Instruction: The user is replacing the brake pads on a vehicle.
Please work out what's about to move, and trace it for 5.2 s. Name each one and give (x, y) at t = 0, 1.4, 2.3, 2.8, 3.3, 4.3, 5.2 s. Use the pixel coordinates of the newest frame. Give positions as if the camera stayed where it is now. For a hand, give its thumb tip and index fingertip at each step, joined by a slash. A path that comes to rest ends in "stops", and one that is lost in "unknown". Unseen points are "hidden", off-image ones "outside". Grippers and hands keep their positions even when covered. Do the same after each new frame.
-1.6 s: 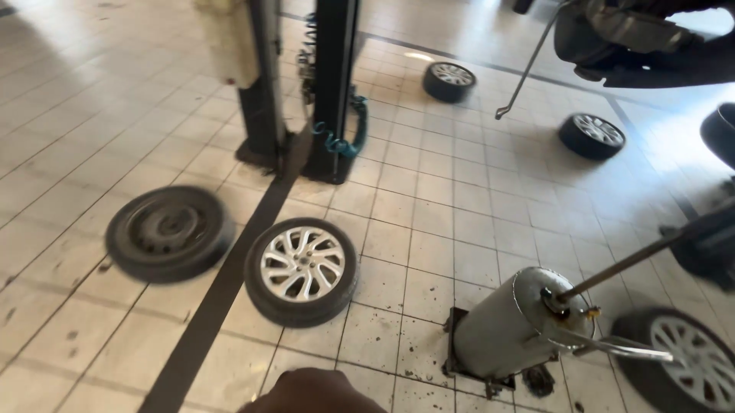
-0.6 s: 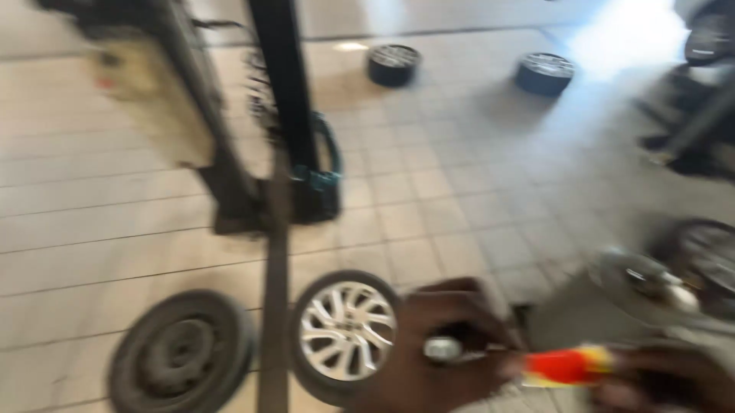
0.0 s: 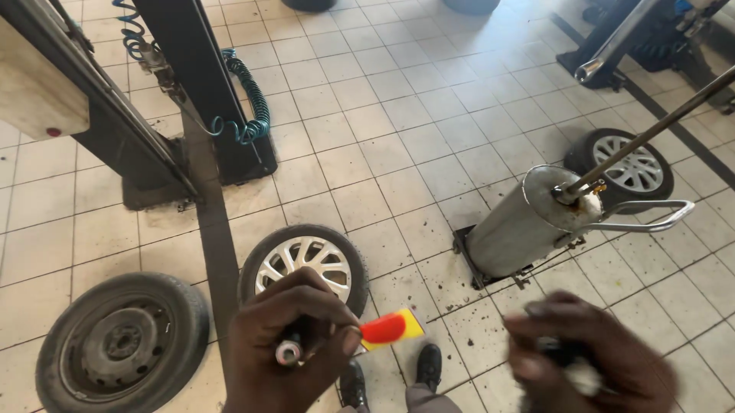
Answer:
red and yellow grease sachet: (388, 329) (489, 331) (490, 323) (491, 322) (485, 302) (482, 307) (501, 314)
steel caliper slide pin: (289, 351) (420, 362) (378, 297) (417, 285) (463, 271) (472, 277) (428, 280)
blue and white rag: (574, 369) (537, 365) (532, 353) (531, 350) (532, 336) (528, 345) (542, 352)
left hand: (356, 333)/(348, 326) (484, 365)/(477, 342) (402, 318)/(396, 291) (398, 287)/(404, 273) (437, 289)/(437, 258) (451, 298)/(446, 272) (420, 278)/(434, 271)
right hand: (516, 353)/(521, 323) (493, 336)/(499, 316) (488, 333)/(479, 317) (486, 330)/(481, 316) (477, 320)/(482, 301) (477, 317)/(484, 305) (489, 318)/(520, 316)

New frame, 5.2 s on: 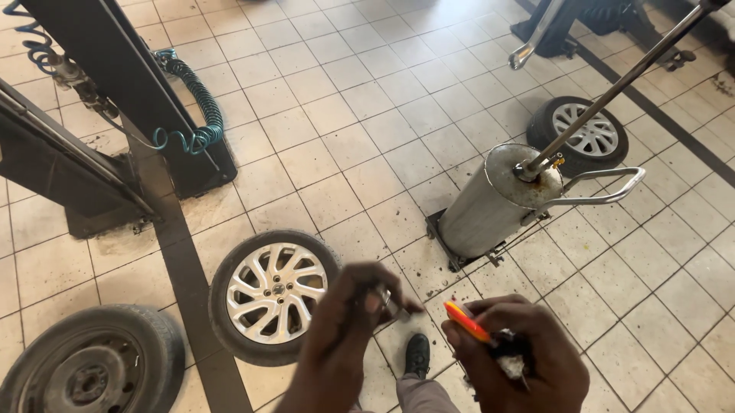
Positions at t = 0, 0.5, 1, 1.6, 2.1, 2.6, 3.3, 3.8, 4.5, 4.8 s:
red and yellow grease sachet: (466, 322) (431, 323) (436, 325) (439, 324) (461, 310) (449, 317) (447, 322) (427, 322) (433, 320) (457, 308)
steel caliper slide pin: (387, 299) (387, 317) (388, 341) (397, 347) hidden hidden (347, 279) (418, 299) stops
blue and white rag: (510, 359) (491, 369) (500, 359) (492, 381) (458, 367) (460, 379) (465, 390) (471, 361) (476, 362) (496, 351)
left hand: (378, 298)/(393, 288) (416, 322)/(413, 308) (425, 349)/(426, 317) (440, 349)/(435, 311) (424, 351)/(441, 299) (334, 318)/(360, 307) (353, 291)/(354, 273) (394, 317)/(386, 289) (401, 325)/(390, 297) (399, 324)/(389, 298)
right hand: (455, 327)/(486, 322) (446, 357)/(452, 317) (451, 335)/(453, 312) (453, 331)/(462, 315) (458, 319)/(456, 292) (452, 318)/(437, 308) (440, 336)/(437, 327) (424, 335)/(425, 321) (430, 329)/(435, 321) (449, 315)/(451, 310)

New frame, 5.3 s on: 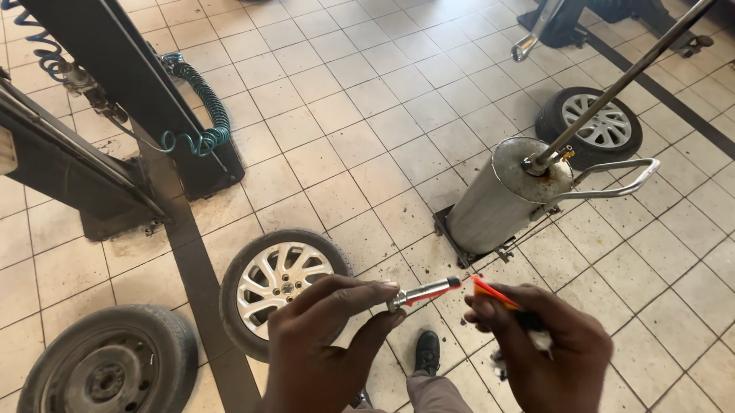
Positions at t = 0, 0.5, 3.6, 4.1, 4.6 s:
red and yellow grease sachet: (494, 294) (451, 304) hidden hidden hidden
steel caliper slide pin: (424, 293) (422, 285) outside outside outside
blue and white rag: (536, 338) (493, 348) hidden hidden hidden
left hand: (398, 315)/(389, 289) (400, 306)/(400, 292) outside outside outside
right hand: (479, 304)/(482, 289) (441, 313)/(445, 307) unknown

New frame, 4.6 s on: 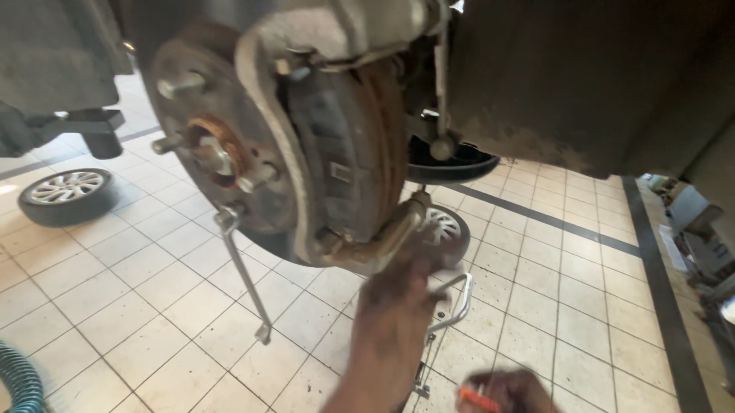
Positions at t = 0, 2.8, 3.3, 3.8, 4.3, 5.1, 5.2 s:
blue and white rag: hidden (541, 70) outside outside outside outside (379, 30)
left hand: (417, 286)/(431, 251) outside outside outside outside outside outside

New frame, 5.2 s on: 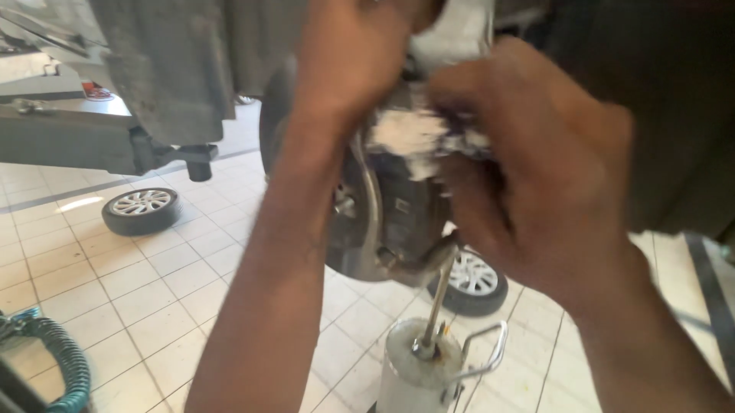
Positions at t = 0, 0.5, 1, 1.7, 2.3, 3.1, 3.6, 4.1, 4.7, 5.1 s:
red and yellow grease sachet: hidden hidden (450, 189) (523, 58) (554, 68) (548, 85) (547, 97) (536, 104) (553, 68) (553, 80)
blue and white rag: (425, 138) hidden hidden (545, 98) (568, 105) (553, 122) (547, 142) (541, 137) (572, 102) (574, 112)
silver brake caliper: (442, 32) (444, 53) (443, 16) (442, 32) (446, 29) (438, 36) stops
right hand: (469, 117)/(463, 84) (453, 209)/(446, 179) (471, 182)/(469, 160) (539, 107)/(543, 53) (554, 98)/(561, 70) (542, 110)/(545, 96) (541, 126)/(541, 128) (528, 128)/(536, 129) (562, 89)/(562, 64) (573, 104)/(562, 76)

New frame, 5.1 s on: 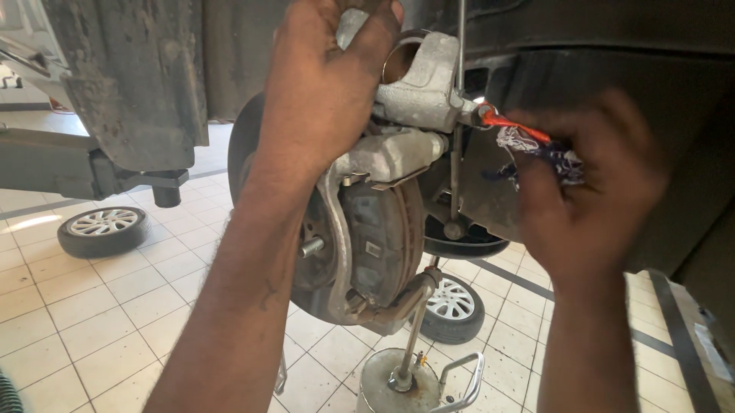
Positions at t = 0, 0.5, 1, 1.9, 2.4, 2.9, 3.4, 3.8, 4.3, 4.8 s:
red and yellow grease sachet: (517, 126) (517, 120) (525, 95) (541, 32) outside (523, 10) outside (667, 91) (640, 187) (670, 173)
blue and white rag: (537, 156) (529, 140) (539, 119) (544, 66) (521, 14) (517, 39) (592, 32) (644, 124) (619, 204) (650, 188)
silver brake caliper: (411, 78) (411, 76) (411, 70) (433, 82) (465, 58) (452, 52) (495, 92) (518, 149) (512, 196) (532, 195)
left hand: (392, 5)/(394, 13) (392, 4)/(392, 10) outside/(373, 28) (423, 3)/(414, 17) (483, 6)/outside (478, 1)/outside (542, 100)/(567, 23) (517, 73)/(506, 78) (550, 85)/(516, 106) (535, 73)/(509, 90)
right hand: (536, 148)/(525, 124) (527, 139)/(526, 134) (542, 120)/(520, 82) (562, 47)/(589, 11) (546, 3)/outside (537, 19)/outside (626, 21)/outside (619, 97)/(643, 74) (614, 186)/(629, 160) (624, 178)/(631, 141)

